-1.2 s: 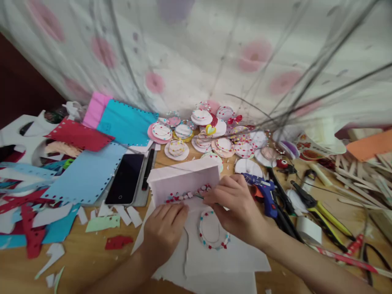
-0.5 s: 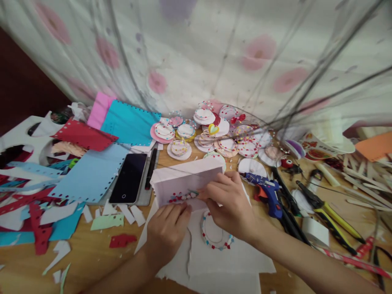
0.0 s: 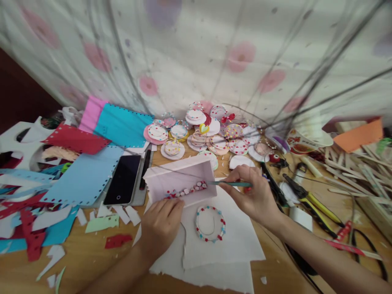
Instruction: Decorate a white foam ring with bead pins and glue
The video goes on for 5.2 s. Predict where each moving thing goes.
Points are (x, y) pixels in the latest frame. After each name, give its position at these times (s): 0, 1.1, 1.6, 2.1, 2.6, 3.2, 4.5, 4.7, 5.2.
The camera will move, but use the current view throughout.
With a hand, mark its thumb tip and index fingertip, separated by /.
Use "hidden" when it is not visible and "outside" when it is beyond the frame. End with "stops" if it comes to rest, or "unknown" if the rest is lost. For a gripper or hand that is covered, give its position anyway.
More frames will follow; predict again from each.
pale pink cardboard box of beads: (181, 182) (179, 181) (179, 178) (181, 182) (164, 176) (185, 178) stops
teal tweezers: (230, 184) hidden (222, 184) (245, 194) (261, 199) (281, 205) (208, 178) (248, 186) (282, 217)
red bead pin: hidden hidden hidden hidden hidden hidden (190, 180) (202, 185) (242, 204)
left hand: (178, 204)/(184, 204) (177, 205)/(183, 204) (177, 201)/(182, 200) (180, 202)/(181, 204) (156, 180)/(150, 177) (179, 198)/(179, 197) (180, 198)/(183, 195) (180, 197)/(183, 195) (173, 197)/(178, 190)
right hand: (222, 182)/(229, 185) (219, 188)/(214, 199) (227, 184)/(224, 192) (236, 192)/(244, 195) unknown

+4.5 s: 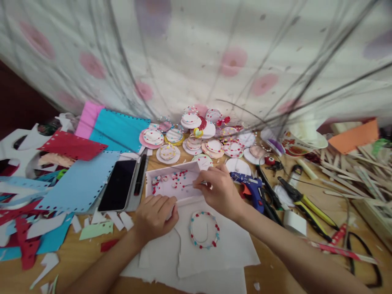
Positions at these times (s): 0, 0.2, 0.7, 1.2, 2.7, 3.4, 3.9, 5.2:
teal tweezers: (201, 185) (238, 194) (270, 225) (238, 216) (229, 219) (235, 213) (222, 218) (224, 218)
red bead pin: (183, 186) (194, 192) (232, 211) (211, 211) (203, 210) (199, 211) (199, 217) (201, 211)
left hand: (173, 204)/(176, 201) (174, 204)/(176, 201) (165, 204)/(170, 197) (200, 208)/(204, 210) (202, 211)/(203, 211) (199, 207)/(203, 217) (191, 205)/(195, 224) (200, 214)/(204, 218)
right hand: (201, 183)/(198, 188) (227, 191)/(228, 197) (266, 224)/(270, 226) (237, 216)/(239, 217) (228, 220)/(231, 219) (233, 214)/(234, 214) (221, 217)/(221, 218) (224, 220)/(228, 221)

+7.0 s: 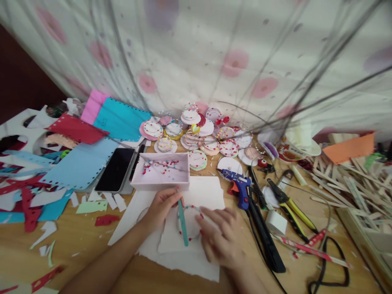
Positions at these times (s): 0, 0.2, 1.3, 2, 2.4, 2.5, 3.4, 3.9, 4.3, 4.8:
teal tweezers: (183, 220) (175, 220) (176, 225) (177, 225) (177, 225) (177, 225) (180, 225) (178, 226) (202, 222) (228, 201)
blue hot glue gun: (239, 182) (238, 181) (230, 189) (220, 191) (220, 191) (220, 191) (236, 183) stops
red bead pin: hidden (179, 190) (184, 193) (187, 196) (187, 196) (187, 195) (186, 196) (183, 191) (194, 192) (202, 204)
left hand: (182, 193)/(181, 207) (179, 193)/(176, 206) (185, 200)/(180, 215) (186, 201)/(181, 216) (186, 201)/(181, 216) (186, 201)/(181, 216) (187, 202)/(183, 217) (183, 196)/(177, 209) (184, 196)/(184, 211) (188, 206)/(188, 212)
right hand: (209, 225)/(200, 216) (236, 192)/(250, 192) (225, 201)/(238, 194) (220, 203)/(229, 195) (221, 202)/(230, 195) (221, 202)/(229, 195) (231, 192)/(247, 187) (184, 220)/(177, 220) (203, 211)/(197, 212) (222, 201)/(222, 202)

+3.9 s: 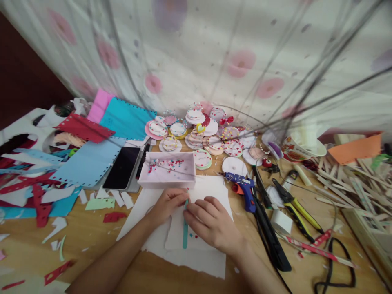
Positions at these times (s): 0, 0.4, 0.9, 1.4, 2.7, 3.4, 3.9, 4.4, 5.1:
teal tweezers: (186, 223) (210, 219) (234, 199) (223, 201) (223, 205) (222, 206) (237, 197) (250, 197) (187, 164)
red bead pin: (188, 189) (199, 191) (207, 202) (200, 206) stops
left hand: (189, 194)/(183, 207) (191, 195)/(190, 209) (194, 204)/(194, 210) (196, 203)/(195, 210) (195, 203)/(195, 209) (195, 204)/(195, 209) (196, 204)/(197, 209) (176, 190)/(178, 180) (177, 201)/(180, 184)
right hand: (192, 217)/(185, 217) (210, 209)/(205, 210) (228, 199)/(228, 200) (218, 202)/(218, 202) (217, 206)/(217, 205) (216, 206)/(216, 206) (230, 199)/(231, 197) (241, 193)/(246, 195) (184, 165)/(184, 167)

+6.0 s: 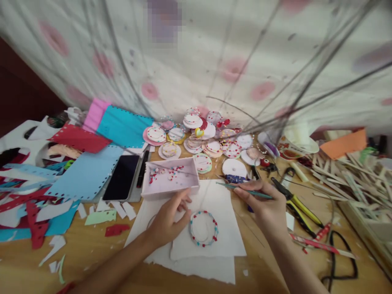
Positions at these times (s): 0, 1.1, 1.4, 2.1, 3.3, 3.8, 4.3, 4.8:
teal tweezers: (246, 191) (231, 211) (233, 210) (231, 209) (176, 211) (192, 222) (196, 215) (187, 219)
blue hot glue gun: (236, 180) (236, 180) (236, 180) (236, 180) (245, 185) (245, 183) (253, 187) (233, 192)
light blue bead pin: (216, 183) (206, 204) (205, 205) (207, 206) (176, 181) (203, 194) (210, 191) (201, 196)
left hand: (188, 212)/(190, 190) (202, 205)/(204, 206) (202, 205)/(204, 208) (203, 205)/(206, 209) (180, 189)/(179, 207) (204, 202)/(197, 225) (209, 198)/(199, 217) (201, 203)/(191, 220)
right hand: (235, 188)/(241, 190) (223, 209)/(226, 211) (224, 209)/(229, 210) (224, 207)/(229, 209) (242, 197)/(254, 195) (241, 193)/(253, 193) (247, 199)/(257, 196) (232, 203)/(242, 200)

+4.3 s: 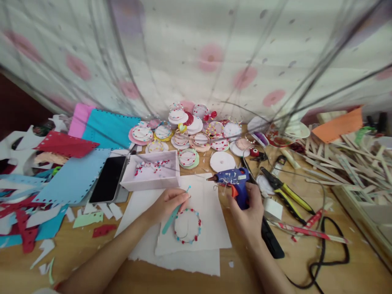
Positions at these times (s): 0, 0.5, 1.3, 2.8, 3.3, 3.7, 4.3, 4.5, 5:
teal tweezers: (175, 212) (166, 217) (166, 221) (166, 221) (166, 220) (169, 220) (224, 228) (239, 222) (232, 207)
blue hot glue gun: (233, 180) (215, 187) (217, 189) (216, 190) (231, 179) stops
light blue bead pin: (190, 187) (182, 193) (183, 196) (182, 197) (183, 196) (180, 192) (213, 196) (218, 195) (204, 197)
left hand: (188, 194)/(179, 214) (180, 200)/(171, 218) (181, 203)/(171, 220) (181, 202)/(171, 220) (181, 203)/(171, 220) (181, 198)/(174, 219) (221, 199)/(213, 225) (208, 207)/(201, 219) (192, 225)/(189, 202)
right hand: (228, 192)/(240, 188) (214, 197)/(225, 194) (215, 200)/(225, 197) (216, 200)/(225, 198) (225, 191)/(239, 187) (227, 187)/(240, 181) (218, 217)/(215, 225) (228, 214)/(232, 223) (226, 201)/(228, 203)

